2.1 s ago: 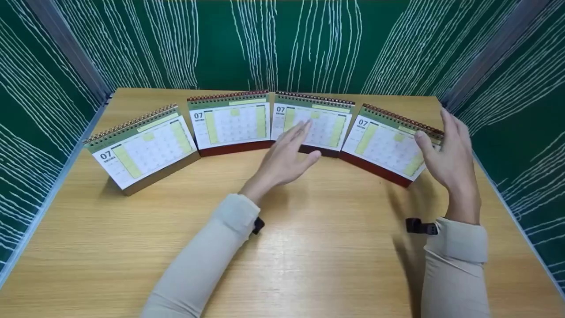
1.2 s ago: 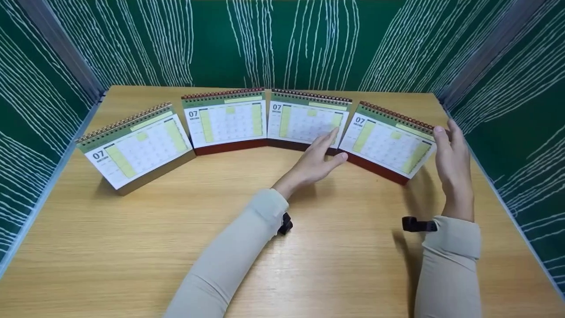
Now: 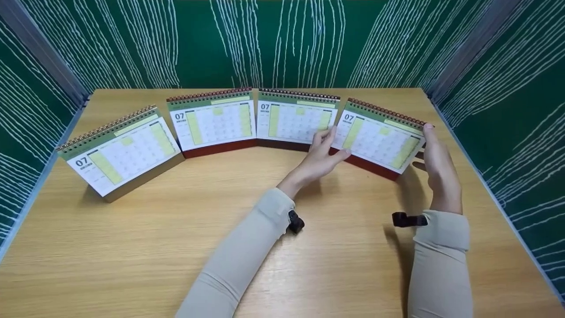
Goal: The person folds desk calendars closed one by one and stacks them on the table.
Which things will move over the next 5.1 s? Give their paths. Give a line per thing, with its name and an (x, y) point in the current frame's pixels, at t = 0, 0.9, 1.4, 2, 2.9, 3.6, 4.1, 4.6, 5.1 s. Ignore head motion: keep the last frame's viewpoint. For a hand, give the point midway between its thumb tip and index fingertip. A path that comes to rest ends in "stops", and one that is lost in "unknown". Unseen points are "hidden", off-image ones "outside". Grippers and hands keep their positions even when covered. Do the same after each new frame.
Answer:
left hand: (353, 135) (354, 135) (352, 135) (352, 135) (352, 135) (351, 134) (346, 127) stops
right hand: (433, 124) (430, 121) (431, 120) (435, 118) (444, 106) (455, 103) (459, 104) (466, 106) (469, 109)

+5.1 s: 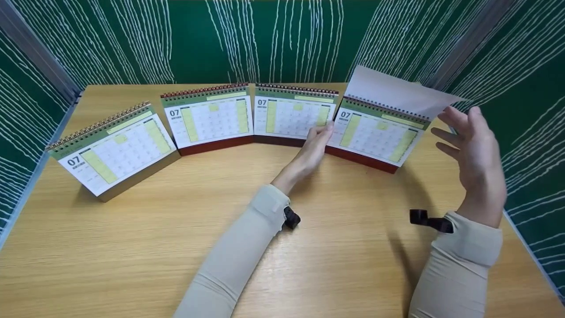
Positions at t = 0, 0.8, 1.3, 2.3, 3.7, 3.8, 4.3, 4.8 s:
right hand: (470, 103) (451, 115) (446, 119) (432, 128) (423, 122) (423, 122) (424, 123) (427, 125)

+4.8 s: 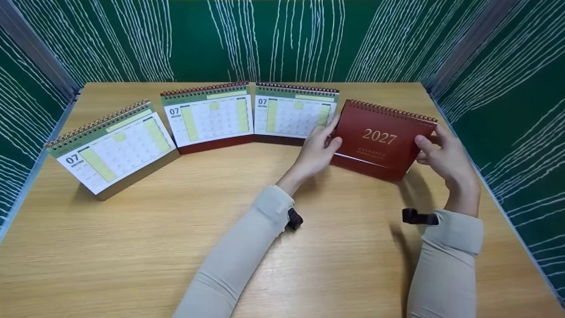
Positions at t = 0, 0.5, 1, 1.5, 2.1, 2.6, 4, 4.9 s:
red 2027 spiral desk calendar: (380, 141) (381, 143) (381, 143) (354, 148) (310, 152) (285, 158) (278, 170) (276, 174)
left hand: (351, 123) (352, 122) (348, 118) (321, 120) (277, 126) (255, 133) (251, 139) (251, 145)
right hand: (428, 126) (435, 118) (439, 111) (410, 112) (365, 117) (337, 128) (326, 138) (322, 144)

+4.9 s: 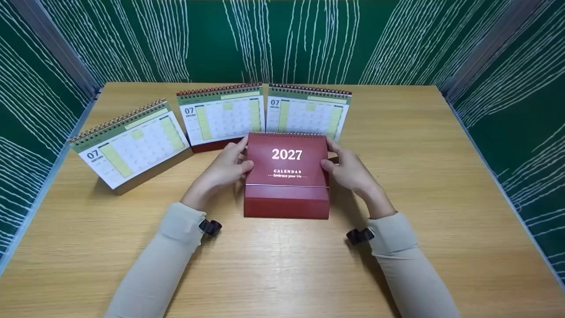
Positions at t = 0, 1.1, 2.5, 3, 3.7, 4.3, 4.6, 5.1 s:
left hand: (262, 145) (267, 154) (266, 157) (267, 159) (268, 145) (278, 135) (281, 143) (284, 154)
right hand: (333, 146) (332, 152) (329, 156) (329, 158) (333, 144) (315, 139) (308, 148) (305, 159)

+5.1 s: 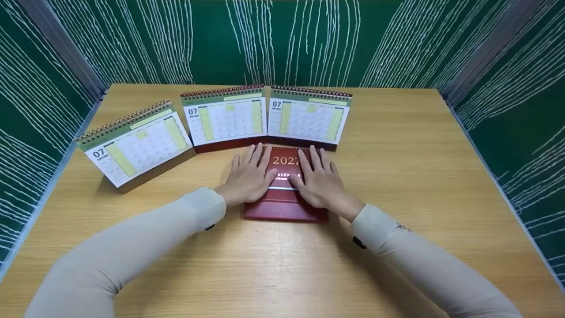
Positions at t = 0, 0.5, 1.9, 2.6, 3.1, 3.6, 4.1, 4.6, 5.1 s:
left hand: (285, 154) (286, 161) (288, 165) (286, 166) (284, 168) (273, 167) (265, 158) (255, 155) (254, 159)
right hand: (306, 160) (304, 165) (303, 166) (304, 168) (310, 171) (320, 168) (333, 154) (346, 155) (347, 161)

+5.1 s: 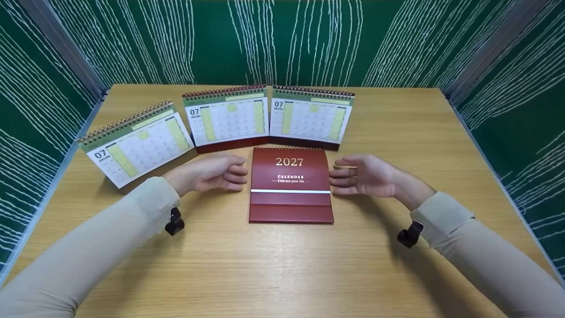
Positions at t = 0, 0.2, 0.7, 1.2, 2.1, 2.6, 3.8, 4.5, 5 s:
red 2027 spiral desk calendar: (290, 184) (290, 184) (290, 184) (290, 183) (290, 181) (288, 179) (300, 175) (318, 180) (342, 185)
left hand: (256, 159) (255, 161) (260, 161) (262, 162) (267, 166) (264, 162) (275, 152) (291, 158) (314, 161)
right hand: (349, 161) (350, 161) (349, 162) (340, 162) (337, 163) (337, 160) (347, 148) (362, 155) (384, 161)

